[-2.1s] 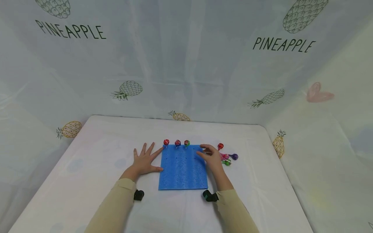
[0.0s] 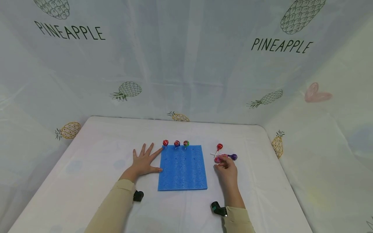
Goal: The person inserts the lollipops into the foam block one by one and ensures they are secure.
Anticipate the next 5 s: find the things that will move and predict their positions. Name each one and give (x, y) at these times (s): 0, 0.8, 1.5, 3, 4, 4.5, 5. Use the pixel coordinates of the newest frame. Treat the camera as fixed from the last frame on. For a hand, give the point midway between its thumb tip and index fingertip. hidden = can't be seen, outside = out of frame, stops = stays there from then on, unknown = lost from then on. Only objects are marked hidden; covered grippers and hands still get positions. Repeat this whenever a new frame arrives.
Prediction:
pink lollipop: (217, 160) (218, 163) (218, 164) (212, 155) (199, 145) (197, 144) (196, 143)
right hand: (218, 163) (218, 164) (217, 165) (213, 155) (200, 146) (198, 144) (197, 143)

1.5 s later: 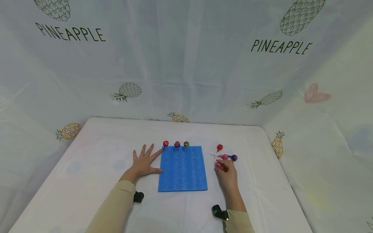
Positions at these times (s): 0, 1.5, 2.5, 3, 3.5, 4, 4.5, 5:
pink lollipop: (219, 165) (212, 155) (199, 145) (197, 145) (196, 144) stops
right hand: (217, 165) (213, 155) (200, 147) (198, 144) stops

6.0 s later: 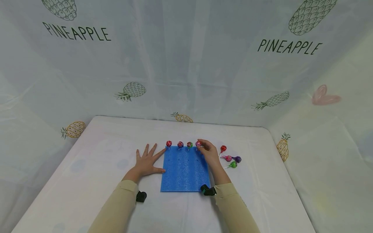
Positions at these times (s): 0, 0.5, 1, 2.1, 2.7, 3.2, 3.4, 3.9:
right hand: (199, 144) (199, 144) (205, 148) (225, 163) (235, 167) (241, 168) stops

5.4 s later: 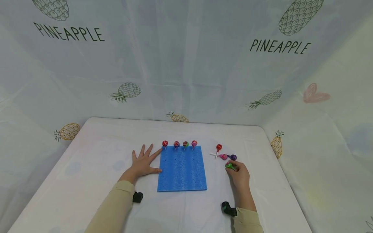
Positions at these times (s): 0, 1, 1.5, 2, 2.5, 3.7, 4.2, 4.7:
green and red lollipop: (230, 166) (229, 166) (220, 162) (203, 160) (187, 159) (169, 149) (165, 151) (166, 152)
right hand: (230, 167) (229, 166) (222, 163) (203, 161) (186, 161) (169, 151) (165, 152) (165, 153)

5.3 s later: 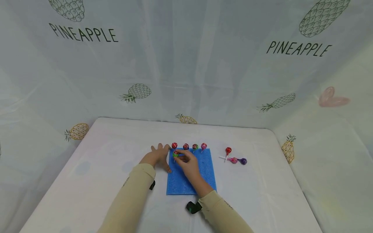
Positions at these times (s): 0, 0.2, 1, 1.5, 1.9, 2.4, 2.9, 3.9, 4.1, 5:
right hand: (175, 156) (175, 156) (174, 157) (174, 158) (174, 158) (174, 158) (174, 157) (210, 165) (218, 165) (233, 162)

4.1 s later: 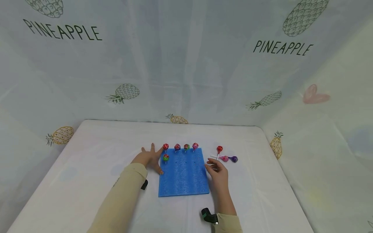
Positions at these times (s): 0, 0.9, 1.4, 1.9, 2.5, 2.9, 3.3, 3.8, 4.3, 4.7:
pink lollipop: (225, 159) (224, 158) (224, 158) (222, 160) (220, 162) (219, 163) (220, 163) (223, 165) (225, 164) (223, 159)
right hand: (209, 164) (224, 160) (225, 161) (223, 162) (222, 164) (220, 165) (220, 165) (223, 165) (227, 166) (226, 161)

